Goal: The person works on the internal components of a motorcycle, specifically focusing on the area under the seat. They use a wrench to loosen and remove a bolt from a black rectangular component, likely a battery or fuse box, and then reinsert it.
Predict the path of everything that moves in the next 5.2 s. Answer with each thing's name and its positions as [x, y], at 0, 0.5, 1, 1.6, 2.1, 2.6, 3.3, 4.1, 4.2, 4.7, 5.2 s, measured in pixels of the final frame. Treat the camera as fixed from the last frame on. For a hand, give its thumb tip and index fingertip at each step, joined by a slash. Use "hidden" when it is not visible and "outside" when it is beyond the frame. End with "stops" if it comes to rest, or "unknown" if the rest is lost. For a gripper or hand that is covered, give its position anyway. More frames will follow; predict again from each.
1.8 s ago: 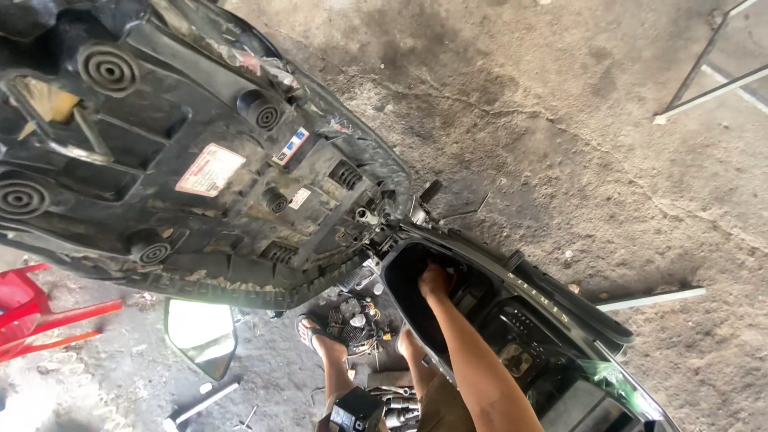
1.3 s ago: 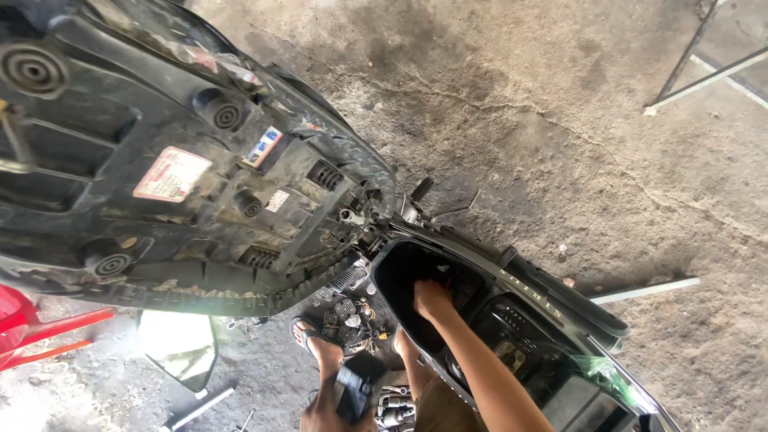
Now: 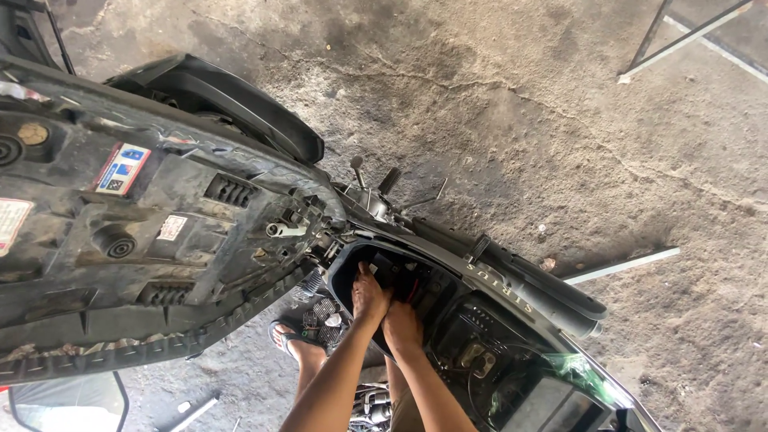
left hand: [389, 285]/[363, 263] [372, 281]/[361, 260] [372, 280]/[363, 259] [326, 311]/[327, 301] [334, 364]/[336, 357] [336, 377]/[338, 366] [338, 378]/[341, 369] [355, 313]/[359, 306] [356, 307]/[360, 303] [356, 313]/[354, 315] [357, 312]/[360, 309]
right hand: [389, 313]/[390, 314] [387, 315]/[388, 316] [381, 315]/[383, 316] [389, 306]/[387, 303] [384, 312]/[379, 305] [375, 307]/[374, 303] [383, 312]/[381, 309] [382, 306]/[379, 296] [376, 307]/[375, 301] [379, 300]/[381, 300] [386, 293]/[384, 295]

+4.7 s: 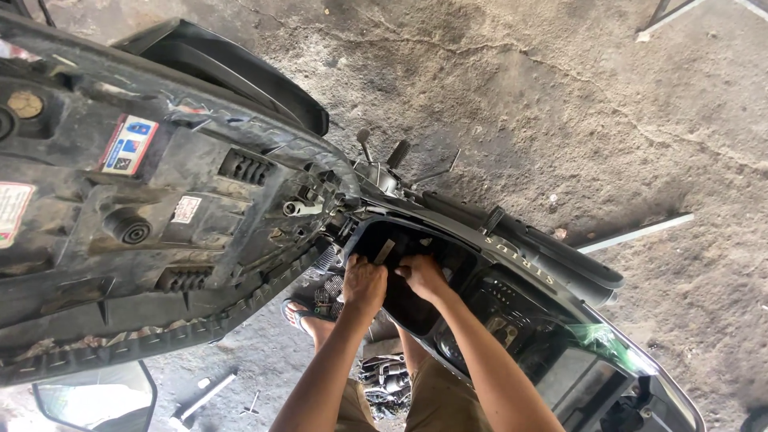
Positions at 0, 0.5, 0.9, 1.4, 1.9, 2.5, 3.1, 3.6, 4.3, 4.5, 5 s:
small metal bolt: hidden hidden [404, 292] [401, 311] [399, 317] [409, 284] [407, 279] [406, 281] [402, 283] [402, 283] hidden
left hand: [378, 283]/[376, 286] [379, 282]/[381, 279] [401, 289]/[403, 282] [401, 322]/[400, 314] [393, 322]/[393, 313] [385, 274]/[385, 272] [391, 278]/[387, 266] [396, 288]/[387, 276] [391, 284]/[390, 274] stops
right hand: [398, 270]/[400, 270] [405, 263]/[403, 265] [449, 269]/[406, 274] [424, 301]/[406, 298] [421, 316]/[407, 307] [421, 289]/[410, 291] [417, 287]/[411, 280] [409, 283]/[409, 274] [402, 286]/[402, 280] [403, 285]/[402, 281] [406, 277]/[409, 271]

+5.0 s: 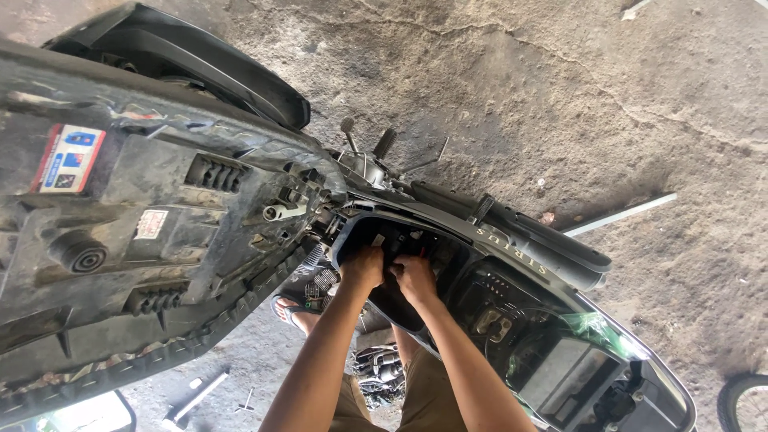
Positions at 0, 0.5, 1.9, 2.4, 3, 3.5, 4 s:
left hand: [376, 275]/[376, 264] [376, 269]/[378, 263] [380, 265]/[381, 257] [375, 248]/[378, 245] [370, 254]/[372, 249] [362, 251]/[366, 249] [263, 381]/[263, 375]

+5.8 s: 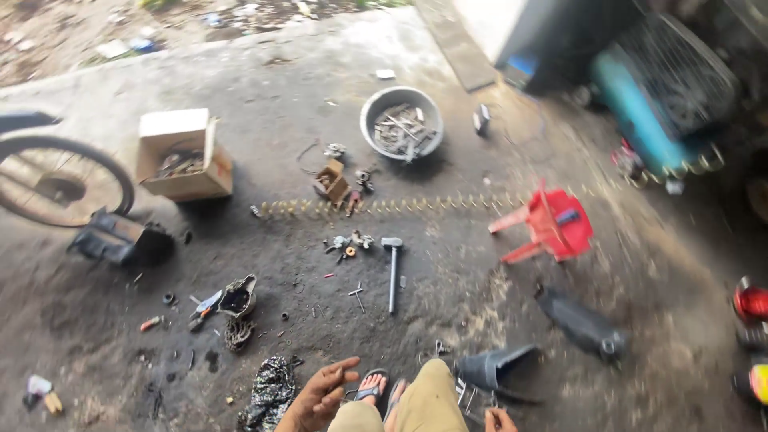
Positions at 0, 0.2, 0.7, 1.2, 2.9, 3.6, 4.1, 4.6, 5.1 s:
small metal T-handle wrench: [358, 295] [358, 295] [358, 295] [197, 232] hidden outside outside outside outside
left hand: [338, 370]/[355, 360] [360, 306]/[373, 299] [330, 262]/[339, 265] [246, 290]/[247, 291] outside outside outside outside outside
right hand: [487, 417]/[490, 414] [455, 247]/[456, 244] [318, 212]/[321, 210] [247, 217]/[255, 213] unknown

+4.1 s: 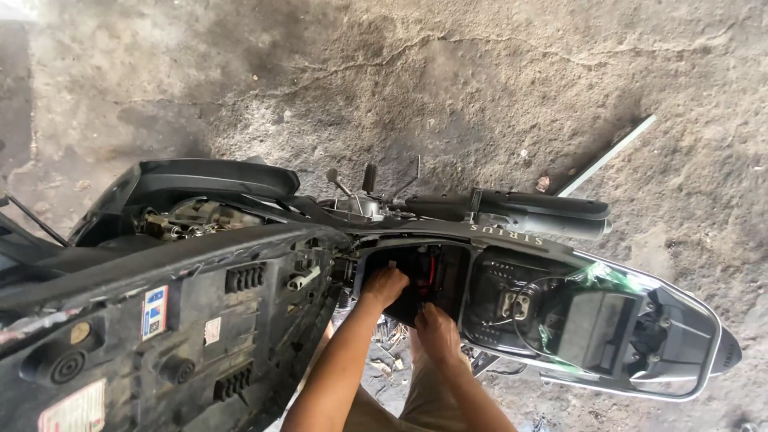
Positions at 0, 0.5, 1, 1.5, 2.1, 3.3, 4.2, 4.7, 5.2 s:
small metal T-handle wrench: [422, 306] [406, 303] [399, 298] [395, 300] [400, 299] [399, 300] [405, 305] [399, 297] [404, 294]
right hand: [420, 314]/[426, 314] [410, 311]/[419, 312] [408, 308]/[415, 308] [407, 295]/[410, 297] [417, 295]/[417, 296] [424, 306]/[424, 288] [425, 296]/[429, 280] [417, 291]/[417, 294] [420, 290]/[425, 286]

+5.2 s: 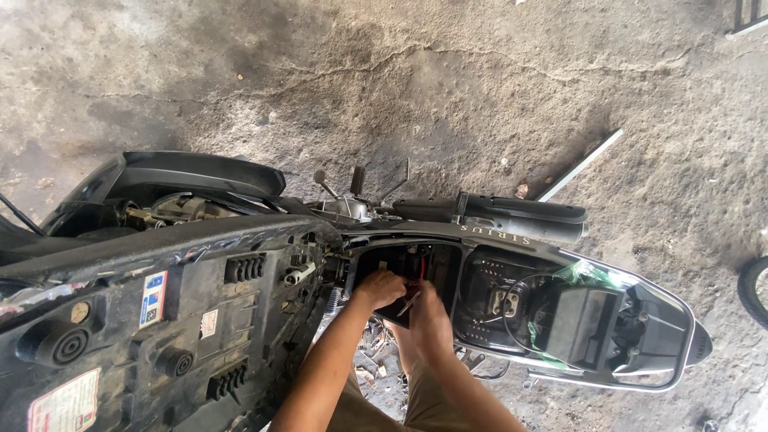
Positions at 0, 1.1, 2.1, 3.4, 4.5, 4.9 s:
right hand: [413, 299]/[417, 295] [392, 315]/[408, 307] [408, 302]/[411, 310] [405, 308]/[404, 308] [405, 310]/[415, 289] [394, 309]/[396, 323]

